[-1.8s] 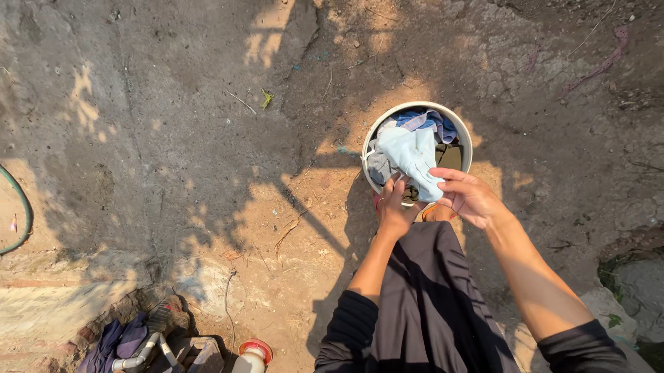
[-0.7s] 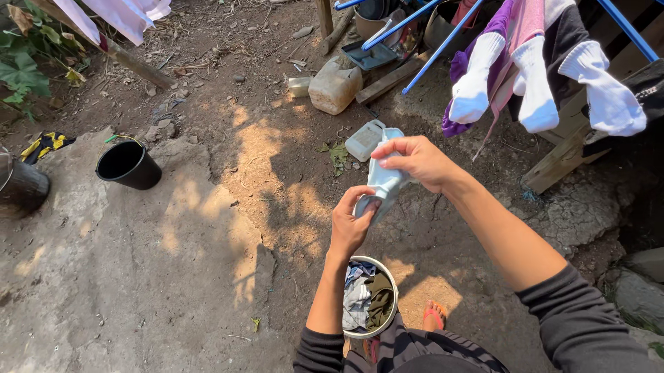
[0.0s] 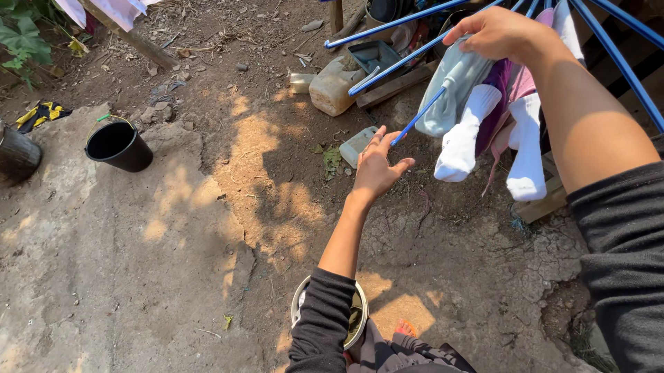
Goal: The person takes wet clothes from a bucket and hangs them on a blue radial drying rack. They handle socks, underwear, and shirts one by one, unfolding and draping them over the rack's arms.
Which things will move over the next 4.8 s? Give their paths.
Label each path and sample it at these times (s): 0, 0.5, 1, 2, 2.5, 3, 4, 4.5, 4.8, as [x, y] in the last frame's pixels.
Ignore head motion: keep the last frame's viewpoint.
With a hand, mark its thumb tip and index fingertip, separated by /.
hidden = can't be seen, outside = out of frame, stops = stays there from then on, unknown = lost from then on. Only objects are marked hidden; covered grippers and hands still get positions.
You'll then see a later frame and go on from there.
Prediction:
light blue underwear: [453, 88] [444, 91] hidden hidden hidden hidden [519, 97] stops
dark blue underwear: [337, 277] [337, 277] [337, 277] [333, 307] [346, 372] [366, 340] [448, 289] [483, 296] [475, 276]
blue radial drying rack: [498, 26] [455, 47] hidden hidden hidden [602, 73] stops
left hand: [411, 162]/[399, 137] [402, 147]/[384, 115] [317, 234]/[310, 220] [327, 353]/[330, 352] [332, 348]/[336, 338] [351, 341]/[353, 339] [407, 335]/[408, 319] [456, 317]/[423, 276] [471, 282]/[447, 261]
right hand: [463, 49]/[447, 42] [478, 42]/[484, 33] unknown

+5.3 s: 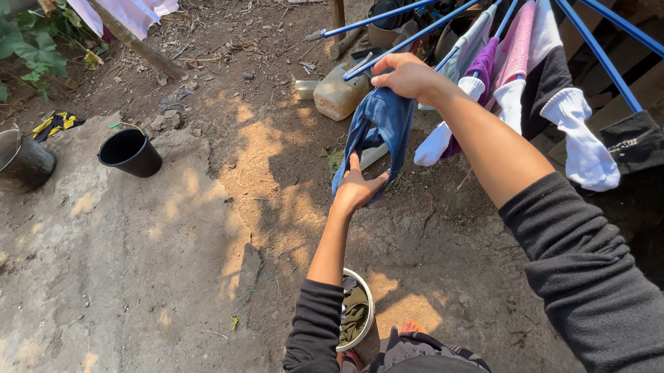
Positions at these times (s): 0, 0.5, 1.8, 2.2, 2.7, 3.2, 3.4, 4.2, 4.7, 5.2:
dark blue underwear: [379, 135] [417, 123] hidden hidden hidden [417, 163] stops
gray garment with white stripes: hidden hidden [352, 350] [354, 354] [335, 350] [363, 325] [354, 294] [365, 277] [348, 227] [397, 295]
left hand: [388, 177]/[348, 153] [403, 159]/[395, 145] [330, 362]/[339, 364] [338, 371]/[336, 369] [327, 369]/[323, 347] [330, 323]/[333, 321] [330, 303]/[336, 298] [320, 291]/[315, 283] [294, 268]/[292, 261] [336, 292]/[330, 299]
right hand: [375, 84]/[373, 78] [428, 48]/[428, 31] [362, 366]/[348, 360] [362, 369]/[352, 354] [359, 326]/[349, 334] [366, 308]/[357, 299] [366, 282]/[371, 270] [370, 256]/[376, 260] [405, 246]/[406, 235] [399, 268]/[392, 253]

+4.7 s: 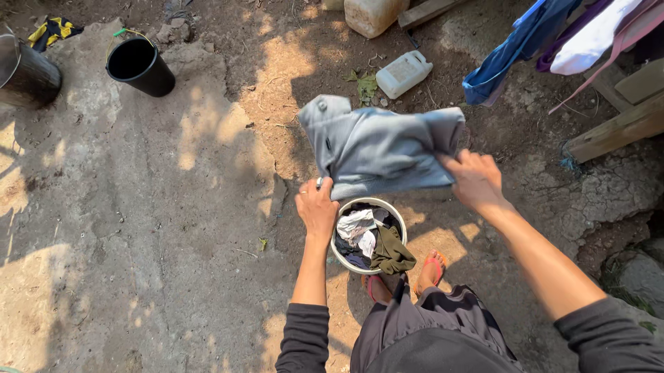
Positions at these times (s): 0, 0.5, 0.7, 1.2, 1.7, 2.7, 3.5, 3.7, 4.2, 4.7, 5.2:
gray garment with white stripes: [382, 147] [428, 218] [397, 202] [444, 196] [455, 197] [437, 197] [447, 190] [459, 190] [582, 192] [527, 131] [469, 142]
left hand: [332, 190]/[330, 182] [373, 213]/[365, 221] [350, 199]/[346, 205] [448, 193]/[448, 186] [465, 168]/[453, 165] [447, 159]/[445, 160] [465, 153]/[467, 158] [495, 157]/[498, 159] [611, 121]/[613, 101] [618, 51]/[587, 55] [550, 74]/[544, 75]
right hand: [458, 165]/[460, 153] [444, 189]/[436, 174] [462, 203]/[456, 188] [437, 183]/[441, 161] outside outside outside outside outside outside/[655, 73] [505, 161]/[499, 158]

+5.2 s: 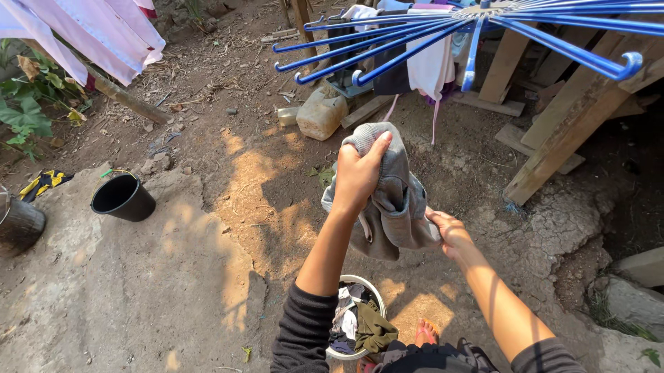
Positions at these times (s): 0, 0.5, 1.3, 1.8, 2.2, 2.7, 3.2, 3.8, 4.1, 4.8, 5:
gray garment with white stripes: [386, 195] [400, 216] [450, 229] [515, 226] [450, 139] [436, 84] [427, 85] [425, 102] [429, 142] hidden hidden
left hand: [387, 135]/[390, 137] [406, 160]/[412, 161] [401, 204]/[407, 208] [449, 277]/[435, 231] [525, 200]/[494, 157] [452, 108]/[452, 115] [410, 109]/[439, 108] [446, 189]/[419, 181] [438, 242]/[425, 218] outside/[349, 365] [361, 372]/[349, 362]
right hand: [431, 210]/[428, 210] [423, 234]/[419, 236] [500, 195]/[501, 204] [475, 140]/[467, 138] [421, 17]/[423, 21] outside [425, 91]/[434, 100] [435, 124]/[427, 117] [419, 209]/[430, 188] [370, 335]/[363, 319] [358, 324]/[348, 317]

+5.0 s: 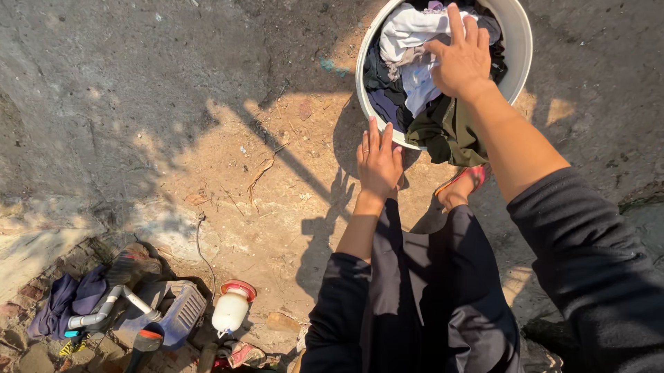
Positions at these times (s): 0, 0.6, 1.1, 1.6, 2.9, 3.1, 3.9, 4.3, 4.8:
beige frayed garment: [413, 36] [438, 134] [498, 178] outside hidden hidden hidden hidden hidden
left hand: [398, 150]/[388, 125] [416, 148]/[418, 137] [459, 166]/[469, 158] unknown
right hand: [438, 73]/[430, 49] [445, 236]/[439, 226] [553, 226]/[538, 192] outside unknown

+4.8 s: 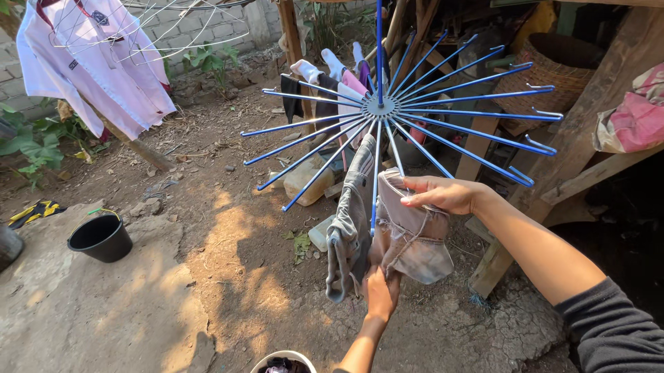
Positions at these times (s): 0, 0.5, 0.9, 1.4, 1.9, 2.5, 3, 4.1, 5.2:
beige frayed garment: [412, 228] [406, 229] [400, 210] [400, 190] [399, 218] [402, 270] stops
left hand: [397, 268]/[389, 264] [448, 264]/[420, 234] [417, 258]/[400, 235] [422, 264]/[406, 230] [435, 300]/[419, 287] outside outside outside outside
right hand: [404, 201]/[386, 187] [374, 120]/[386, 131] [388, 151]/[404, 143] [387, 118]/[396, 121] [388, 165]/[391, 151] [397, 336]/[400, 332] outside outside outside/[399, 361]

